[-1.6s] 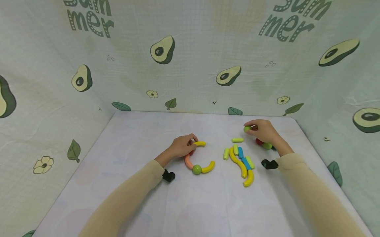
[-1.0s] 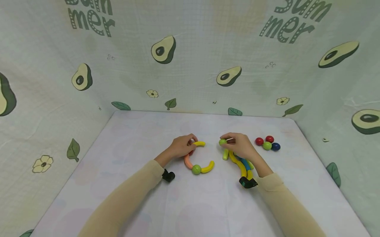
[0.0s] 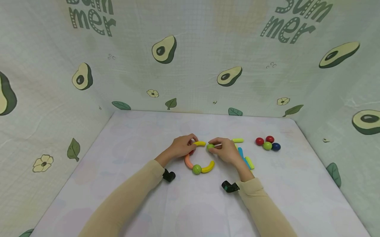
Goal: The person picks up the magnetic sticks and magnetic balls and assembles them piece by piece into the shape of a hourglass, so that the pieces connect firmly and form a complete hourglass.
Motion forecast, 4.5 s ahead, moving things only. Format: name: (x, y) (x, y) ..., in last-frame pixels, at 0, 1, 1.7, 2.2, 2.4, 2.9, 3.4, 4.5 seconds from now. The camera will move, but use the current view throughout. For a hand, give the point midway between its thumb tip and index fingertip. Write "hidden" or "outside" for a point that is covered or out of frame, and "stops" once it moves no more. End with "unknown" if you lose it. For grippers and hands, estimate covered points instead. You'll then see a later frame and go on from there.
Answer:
green magnetic ball: (210, 147) (209, 147) (207, 148) (203, 146) (201, 145) (200, 144) stops
yellow curved magnetic stick: (199, 144) (198, 144) (197, 146) (193, 145) (192, 144) (191, 145) (191, 144) (189, 148)
red magnetic ball: (191, 153) (191, 153) (189, 154) (186, 154) (184, 154) (184, 154) (184, 154) (185, 159)
pink curved magnetic stick: (188, 163) (188, 163) (186, 164) (185, 165) (185, 165) (185, 165) (185, 165) (191, 170)
yellow curved magnetic stick: (209, 168) (209, 168) (209, 169) (209, 166) (207, 165) (207, 164) (208, 166) (209, 159)
left hand: (197, 145) (198, 146) (196, 146) (192, 146) (190, 145) (189, 145) (189, 145) (189, 149)
right hand: (210, 148) (209, 148) (208, 148) (208, 150) (208, 154) (208, 163) (211, 166) (210, 158)

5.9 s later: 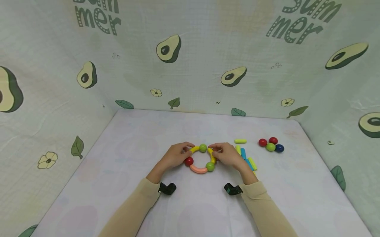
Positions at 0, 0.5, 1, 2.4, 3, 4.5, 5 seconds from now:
short lime magnetic stick: (240, 141) (240, 141) (240, 141) (240, 141) (240, 141) (210, 140) (207, 142)
left hand: (194, 151) (195, 152) (198, 157) stops
right hand: (212, 152) (212, 153) (212, 152) (218, 151) (240, 140) (212, 142) (209, 143)

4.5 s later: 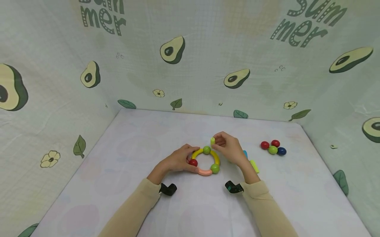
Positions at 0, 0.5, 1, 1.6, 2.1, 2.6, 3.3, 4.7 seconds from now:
green magnetic ball: (207, 150) (207, 150) (206, 151) (203, 152) (200, 153) (198, 154) stops
yellow curved magnetic stick: (197, 153) (197, 153) (197, 155) (198, 162) (201, 164) stops
red magnetic ball: (194, 163) (194, 163) (197, 168) (205, 171) (212, 170) stops
pink curved magnetic stick: (204, 172) (204, 172) (209, 174) (217, 171) (219, 169) (218, 169) (219, 165) (219, 165)
green magnetic ball: (215, 169) (215, 169) (219, 166) hidden hidden hidden hidden (217, 154)
yellow curved magnetic stick: (216, 157) (216, 157) (215, 156) hidden hidden hidden (206, 149) (206, 149)
short lime magnetic stick: (213, 142) (210, 143) (207, 144) (204, 145) (202, 145) (199, 147) stops
left hand: (201, 161) (201, 161) (201, 159) (200, 157) (199, 155) (199, 148) stops
right hand: (214, 143) (211, 145) (209, 145) (206, 145) (203, 146) (201, 148) (207, 150) (245, 153)

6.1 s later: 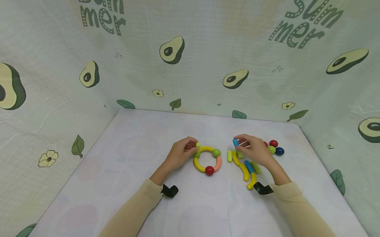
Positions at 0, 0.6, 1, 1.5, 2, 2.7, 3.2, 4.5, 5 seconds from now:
short blue magnetic stick: (236, 144) (220, 145) (218, 147) (218, 147) (218, 147) (218, 147) (218, 147) (215, 145) (214, 143)
short lime magnetic stick: (230, 156) (230, 156) (230, 156) (230, 156) (230, 156) (230, 156) (225, 155) (219, 153) (210, 158)
right hand: (238, 144) (222, 146) (220, 148) (220, 149) (221, 149) (227, 154) (226, 158) (220, 154) (210, 160)

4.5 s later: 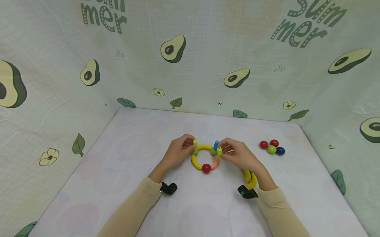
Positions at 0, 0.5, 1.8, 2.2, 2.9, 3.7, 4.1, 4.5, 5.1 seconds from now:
short lime magnetic stick: (220, 152) (210, 157) (207, 161) stops
red magnetic ball: (264, 145) (264, 145) (264, 145) (264, 145) (264, 145) (257, 142) (238, 138) (221, 137) (217, 139)
right hand: (221, 154) (211, 160) (212, 161) (246, 152) (264, 145) (257, 144) (238, 139) (222, 138) (217, 140)

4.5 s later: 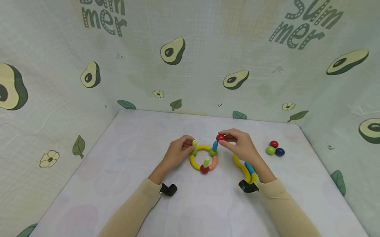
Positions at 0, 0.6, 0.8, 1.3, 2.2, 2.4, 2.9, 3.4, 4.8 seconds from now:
short lime magnetic stick: (194, 144) (195, 144) (194, 144) (196, 145) (198, 147) (198, 147) (199, 149) stops
red magnetic ball: (220, 138) (216, 140) (215, 140) (212, 142) (205, 143) (205, 143) (205, 145) (208, 142) (209, 145)
left hand: (196, 146) (196, 146) (196, 146) (197, 146) (200, 148) (200, 149) (201, 150) (206, 154) (207, 154)
right hand: (221, 139) (217, 141) (216, 142) (213, 143) (207, 145) (207, 145) (207, 147) (210, 144) (210, 151)

